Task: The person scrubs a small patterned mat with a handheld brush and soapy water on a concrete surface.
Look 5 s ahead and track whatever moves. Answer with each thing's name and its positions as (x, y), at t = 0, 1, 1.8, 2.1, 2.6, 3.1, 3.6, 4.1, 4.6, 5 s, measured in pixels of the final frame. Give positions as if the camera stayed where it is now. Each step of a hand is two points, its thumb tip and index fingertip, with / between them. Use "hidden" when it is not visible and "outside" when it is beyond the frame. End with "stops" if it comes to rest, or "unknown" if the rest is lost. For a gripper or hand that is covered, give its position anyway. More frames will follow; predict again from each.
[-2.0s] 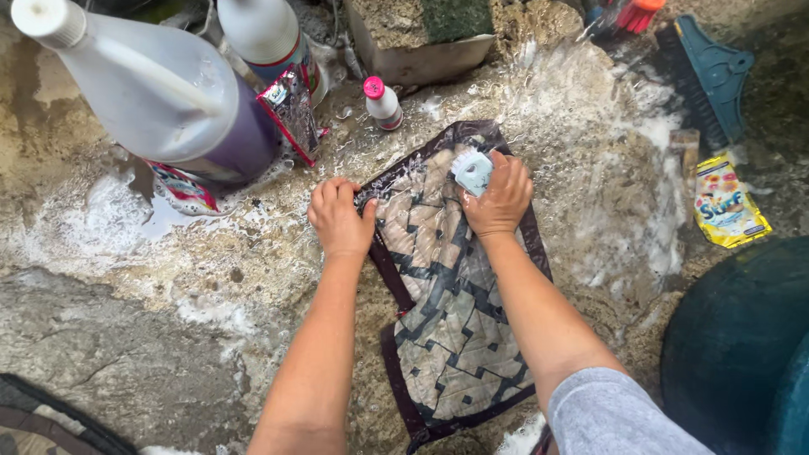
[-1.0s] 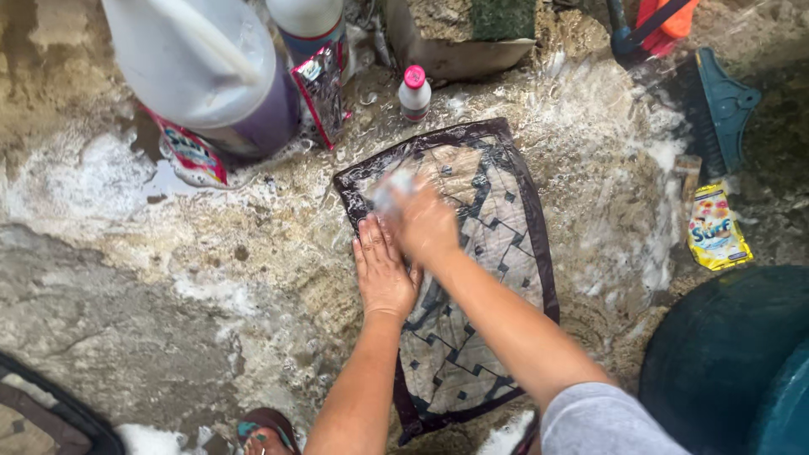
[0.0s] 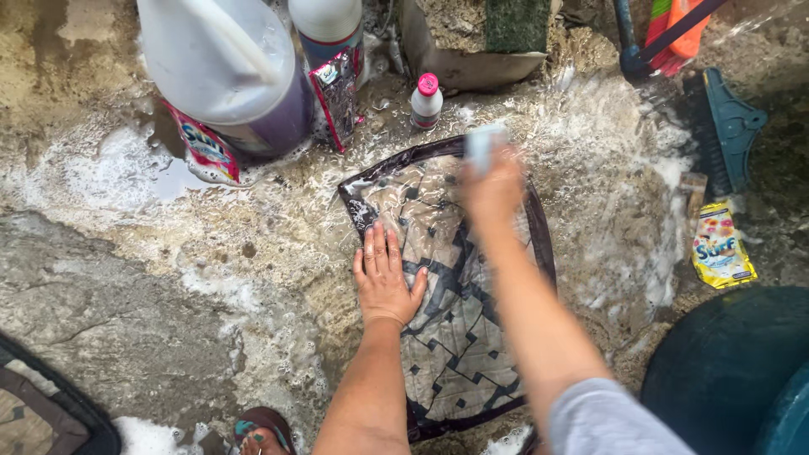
light blue scrub brush: (484, 150) (475, 153) (481, 158) (350, 212) (360, 197) (446, 155) (510, 152) (456, 187) (415, 202) (337, 214)
left hand: (423, 268)/(386, 227) (418, 266)/(379, 227) (420, 264)/(380, 225) (415, 264)/(360, 232) (415, 265)/(361, 231) (415, 263)/(359, 233) (417, 263)/(359, 233) (415, 261)/(358, 233) (410, 264)/(359, 232) (411, 267)/(366, 230)
right hand: (457, 169)/(487, 134) (458, 176)/(475, 142) (455, 172)/(487, 143) (355, 230)/(358, 190) (370, 221)/(371, 181) (431, 175)/(458, 137) (477, 167)/(507, 130) (446, 207)/(465, 174) (417, 221)/(430, 184) (347, 236)/(344, 194)

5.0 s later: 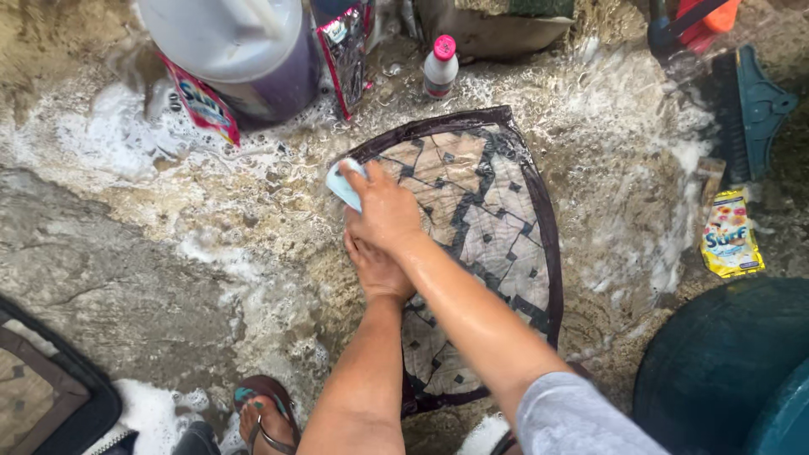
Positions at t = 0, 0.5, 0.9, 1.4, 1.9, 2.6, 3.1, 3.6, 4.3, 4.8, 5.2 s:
patterned mat with dark border: (455, 255) (456, 256) (454, 259) (455, 260) (457, 260) (471, 274) (563, 292) (627, 245) (544, 178) (540, 167) (536, 164)
light blue scrub brush: (348, 185) (397, 149) (494, 138) (401, 181) (418, 211) (529, 218) (682, 286) (712, 76) (540, 173) (592, 100) (505, 117)
left hand: (421, 244)/(376, 204) (421, 242)/(368, 208) (421, 242)/(366, 209) (421, 245)/(367, 211) (419, 240)/(369, 206) (408, 166)/(402, 153) (511, 198)/(505, 180) (523, 322)/(511, 302) (423, 215)/(409, 220) (432, 215)/(409, 177) (436, 220)/(407, 176)
right hand: (358, 209)/(356, 164) (389, 164)/(405, 129) (464, 156)/(486, 122) (401, 194)/(415, 153) (419, 235)/(431, 189) (511, 235)/(554, 209) (652, 282)/(707, 250) (710, 150)/(731, 52) (529, 182)/(569, 138) (566, 108)/(606, 76) (500, 128)/(516, 102)

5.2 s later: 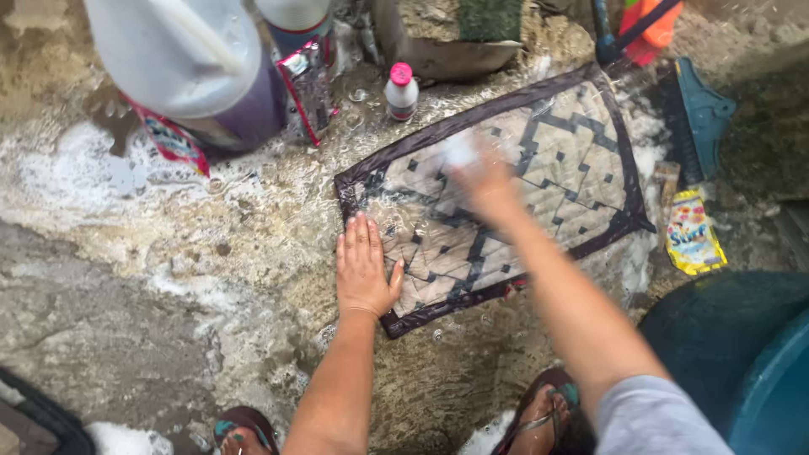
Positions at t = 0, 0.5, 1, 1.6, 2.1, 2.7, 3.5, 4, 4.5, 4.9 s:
light blue scrub brush: (460, 154) (347, 198) (371, 168) (405, 174) (515, 130) (537, 133) (416, 173) (526, 127) (371, 210) (410, 163)
left hand: (399, 259)/(367, 218) (393, 265)/(354, 225) (389, 261)/(345, 224) (365, 256)/(338, 223) (353, 258)/(333, 224) (356, 258)/(335, 221) (360, 256)/(337, 222) (361, 258)/(332, 225) (364, 257)/(331, 226) (304, 240)/(296, 215)
right hand: (456, 166)/(470, 139) (358, 213)/(362, 176) (374, 187)/(388, 156) (406, 195)/(428, 163) (487, 150)/(523, 123) (514, 148)/(544, 121) (413, 189)/(429, 156) (507, 144)/(532, 115) (370, 205)/(367, 171) (403, 172)/(430, 147)

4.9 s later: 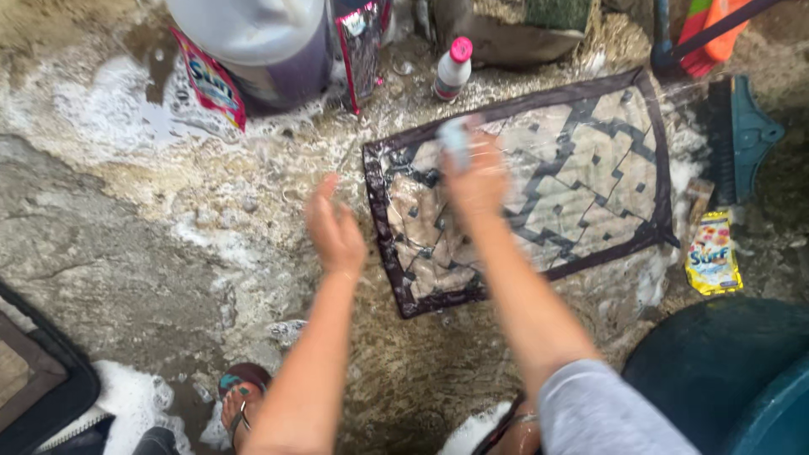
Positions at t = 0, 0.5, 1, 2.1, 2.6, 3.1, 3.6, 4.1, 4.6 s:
light blue scrub brush: (456, 144) (511, 168) (401, 256) (582, 203) (414, 290) (481, 251) (582, 176) (404, 281) (493, 166)
left hand: (342, 205)/(338, 178) (388, 191)/(387, 160) (397, 200)/(394, 164) (403, 202)/(401, 164) (413, 206)/(405, 160) (411, 205)/(404, 161) (405, 205)/(400, 164) (403, 205)/(398, 165) (393, 205)/(399, 165)
right hand: (448, 152)/(479, 130) (498, 185)/(520, 153) (405, 258)/(417, 224) (563, 216)/(593, 195) (411, 297)/(433, 263) (464, 256)/(503, 232) (565, 178)/(600, 161) (409, 286)/(428, 250) (484, 171)/(517, 155)

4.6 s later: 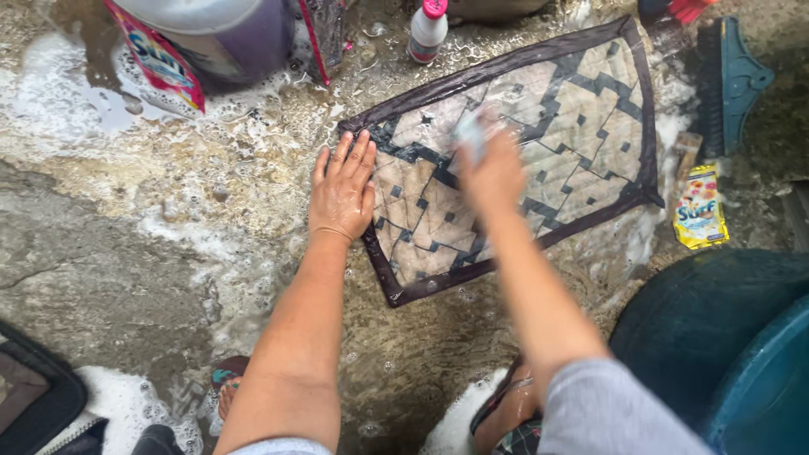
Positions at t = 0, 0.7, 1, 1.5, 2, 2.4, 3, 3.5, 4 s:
light blue scrub brush: (471, 135) (556, 88) (381, 195) (495, 81) (553, 76) (410, 145) (363, 140) (487, 103) (439, 188)
left hand: (369, 185)/(372, 141) (356, 179)/(363, 139) (349, 176)/(359, 139) (352, 178)/(349, 134) (356, 178)/(343, 134) (352, 177)/(345, 135) (338, 169)/(334, 131) (349, 174)/(359, 143) (354, 174)/(359, 147)
right hand: (462, 141)/(496, 122) (533, 99)/(576, 64) (389, 204)/(404, 159) (481, 91)/(525, 66) (529, 91)/(564, 59) (408, 149)/(422, 107) (364, 164)/(366, 115) (471, 117)/(497, 77) (441, 210)/(450, 170)

